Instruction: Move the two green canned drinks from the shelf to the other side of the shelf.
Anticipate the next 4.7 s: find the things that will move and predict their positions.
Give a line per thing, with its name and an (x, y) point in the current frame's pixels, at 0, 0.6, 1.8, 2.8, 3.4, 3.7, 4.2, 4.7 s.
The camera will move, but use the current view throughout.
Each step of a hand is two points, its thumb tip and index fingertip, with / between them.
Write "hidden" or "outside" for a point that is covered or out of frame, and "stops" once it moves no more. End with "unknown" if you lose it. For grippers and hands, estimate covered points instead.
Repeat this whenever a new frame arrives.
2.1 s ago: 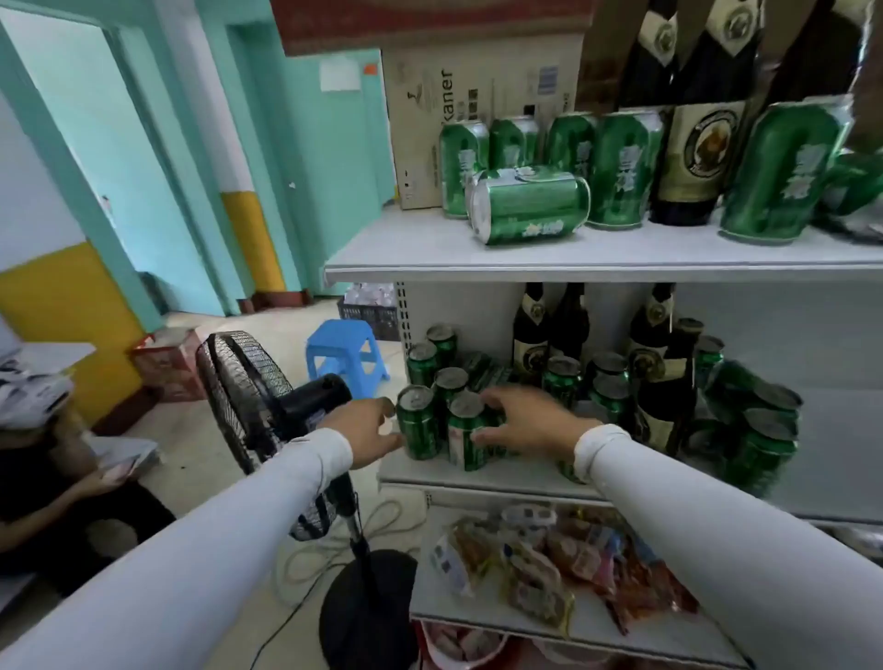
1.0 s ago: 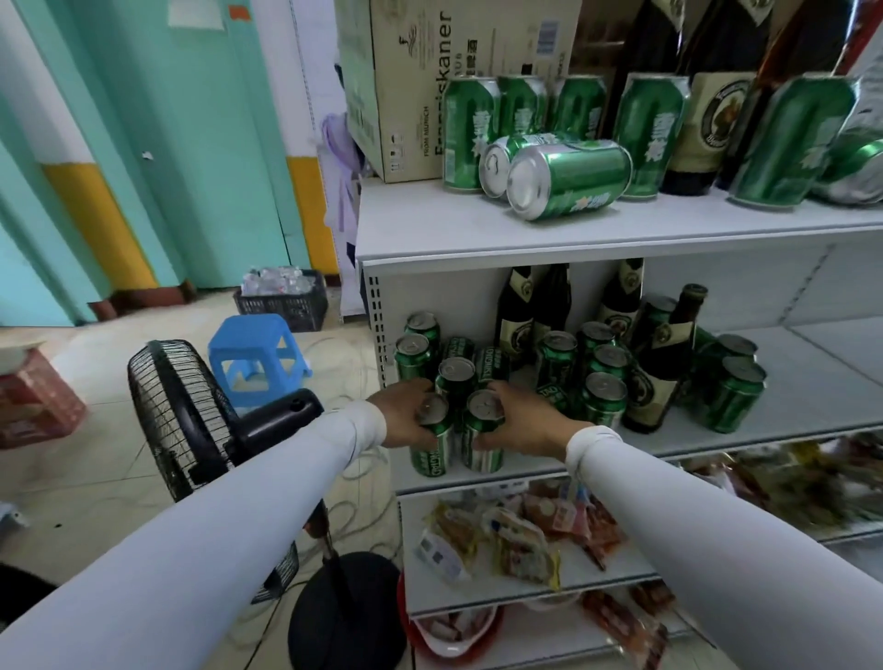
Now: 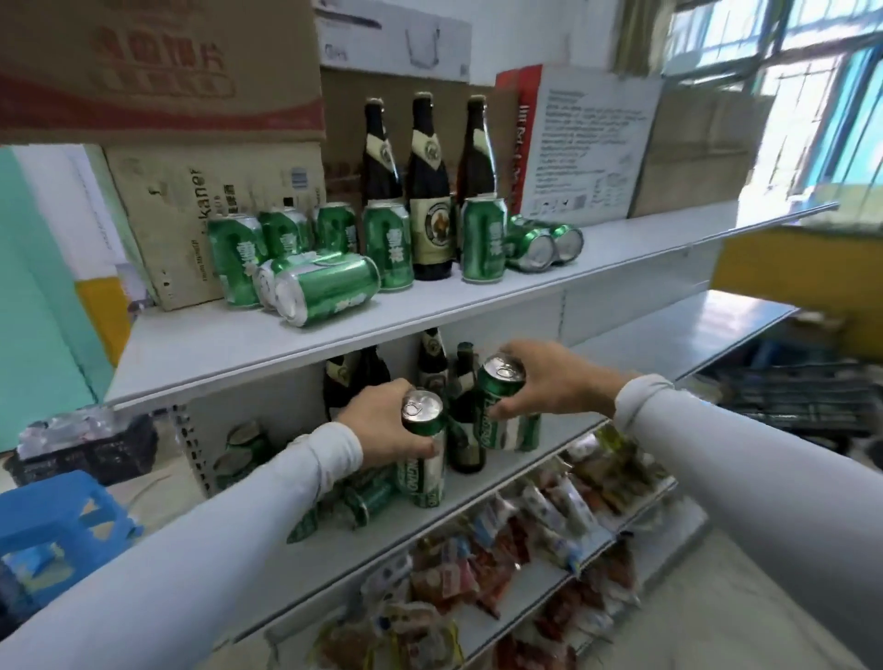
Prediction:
green Tsingtao can: (421, 449) (811, 396) (868, 296) (745, 282) (734, 282) (723, 281) (715, 278) (722, 275)
green Tsingtao can: (505, 403) outside outside (763, 277) (743, 280) (733, 277) (723, 275) (730, 271)
left hand: (441, 443)/(422, 405) (858, 397)/(814, 373) outside/(870, 282) (755, 280)/(735, 273) (741, 281)/(719, 274) (729, 280)/(708, 272) (719, 277)/(698, 268) (731, 280)/(711, 276)
right hand: (487, 417)/(497, 376) outside outside (763, 278)/(750, 267) (746, 282)/(732, 272) (736, 280)/(723, 270) (725, 277)/(714, 266) (737, 272)/(725, 265)

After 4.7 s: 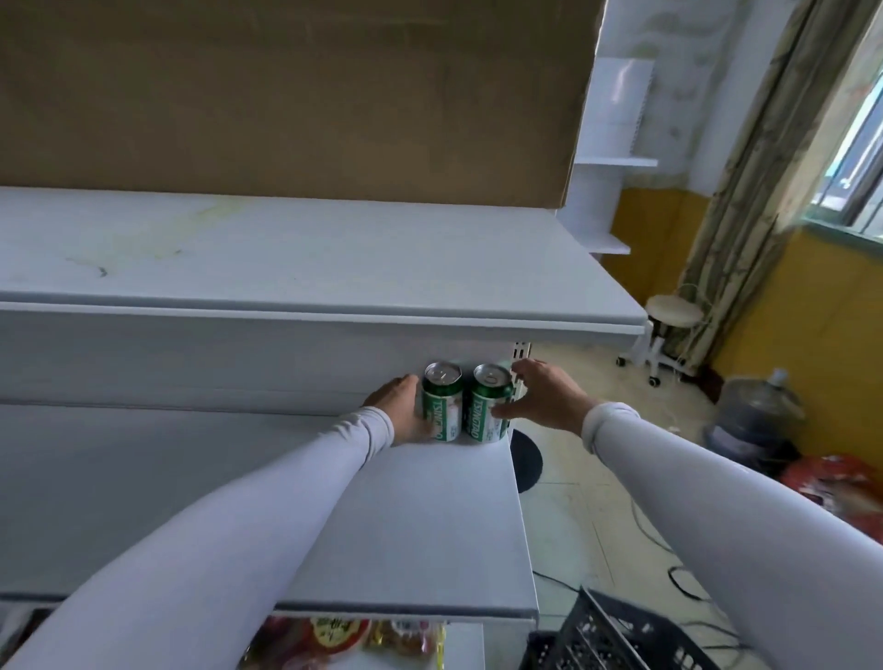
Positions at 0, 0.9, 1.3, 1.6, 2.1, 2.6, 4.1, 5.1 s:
left hand: (441, 426)/(418, 392) outside outside outside outside outside outside outside
right hand: (489, 412)/(509, 382) outside outside outside outside outside outside outside

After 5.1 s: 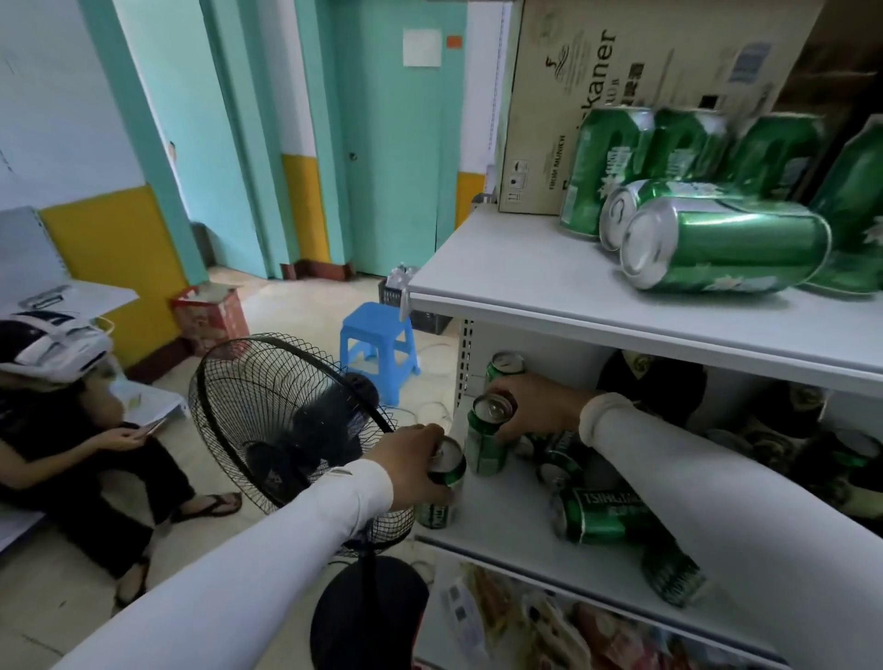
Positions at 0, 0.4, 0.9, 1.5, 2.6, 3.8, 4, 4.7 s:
green Tsingtao can: (440, 483) (439, 483) (439, 482) (495, 507) hidden hidden hidden outside
green Tsingtao can: (487, 434) (488, 436) (491, 443) (584, 461) hidden hidden hidden outside
left hand: (454, 491)/(439, 452) (455, 492)/(440, 452) (457, 492)/(441, 451) (523, 525)/(524, 478) unknown
right hand: (495, 438)/(488, 400) (466, 439)/(504, 423) (468, 448)/(497, 409) (563, 464)/(599, 409) unknown

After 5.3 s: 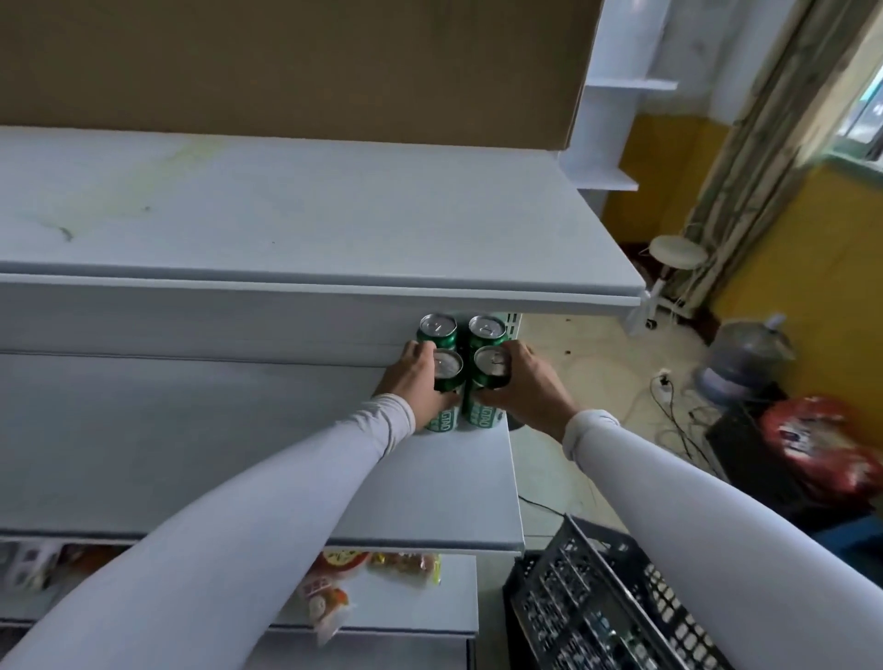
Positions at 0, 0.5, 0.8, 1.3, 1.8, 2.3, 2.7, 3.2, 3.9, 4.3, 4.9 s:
left hand: (462, 396)/(435, 351) (450, 401)/(409, 330) (287, 394)/(259, 351) outside outside outside outside outside outside outside outside
right hand: (478, 396)/(496, 355) (470, 383)/(491, 331) (314, 349)/(332, 311) outside outside outside outside outside outside outside outside

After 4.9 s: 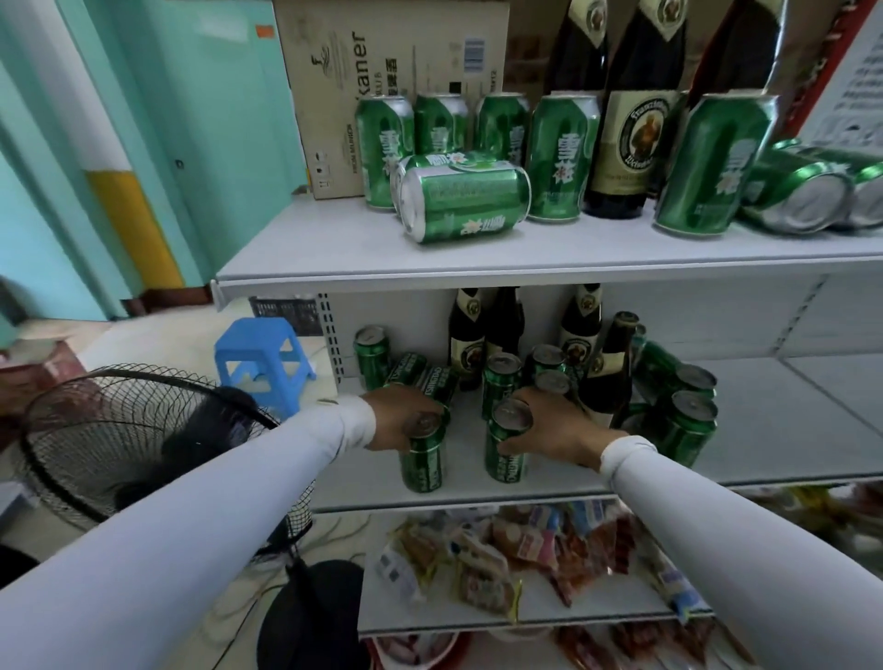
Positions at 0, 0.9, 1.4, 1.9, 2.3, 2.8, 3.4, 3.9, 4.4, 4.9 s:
green Tsingtao can: (422, 452) (535, 440) outside outside outside outside outside outside outside outside
green Tsingtao can: (506, 442) (639, 434) outside outside outside outside outside outside outside outside
left hand: (412, 441)/(436, 410) (554, 457)/(558, 423) outside outside outside outside outside outside outside outside
right hand: (494, 446)/(506, 406) (609, 433)/(654, 398) outside outside outside outside outside outside outside outside

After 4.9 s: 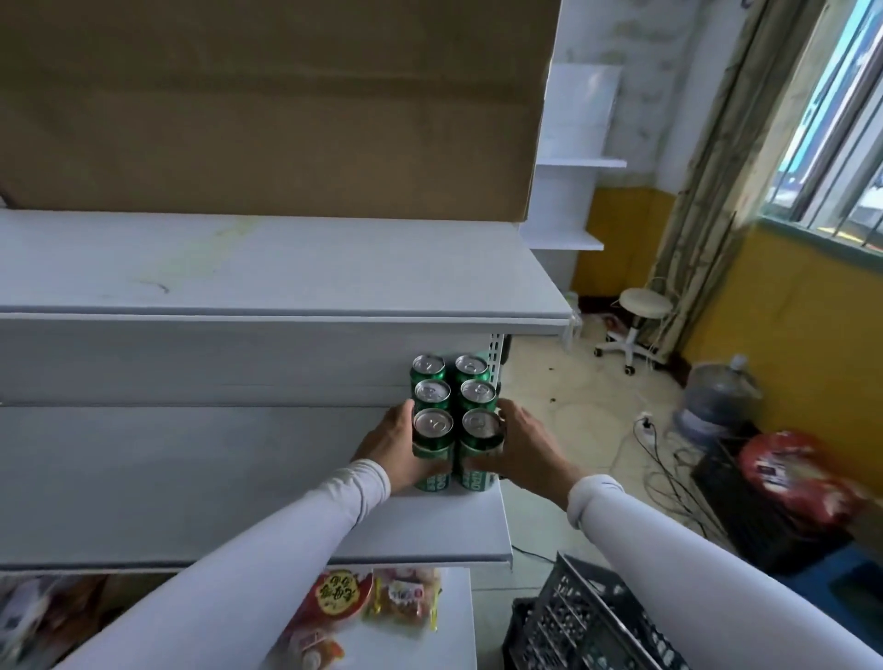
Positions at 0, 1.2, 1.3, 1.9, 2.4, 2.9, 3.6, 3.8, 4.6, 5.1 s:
green Tsingtao can: (432, 449) hidden hidden hidden hidden hidden (412, 448) stops
green Tsingtao can: (479, 449) hidden hidden hidden hidden hidden hidden hidden (445, 454) (445, 454)
left hand: (454, 463)/(419, 404) outside outside outside outside outside outside outside outside outside
right hand: (462, 467)/(488, 411) outside outside outside outside outside outside outside unknown

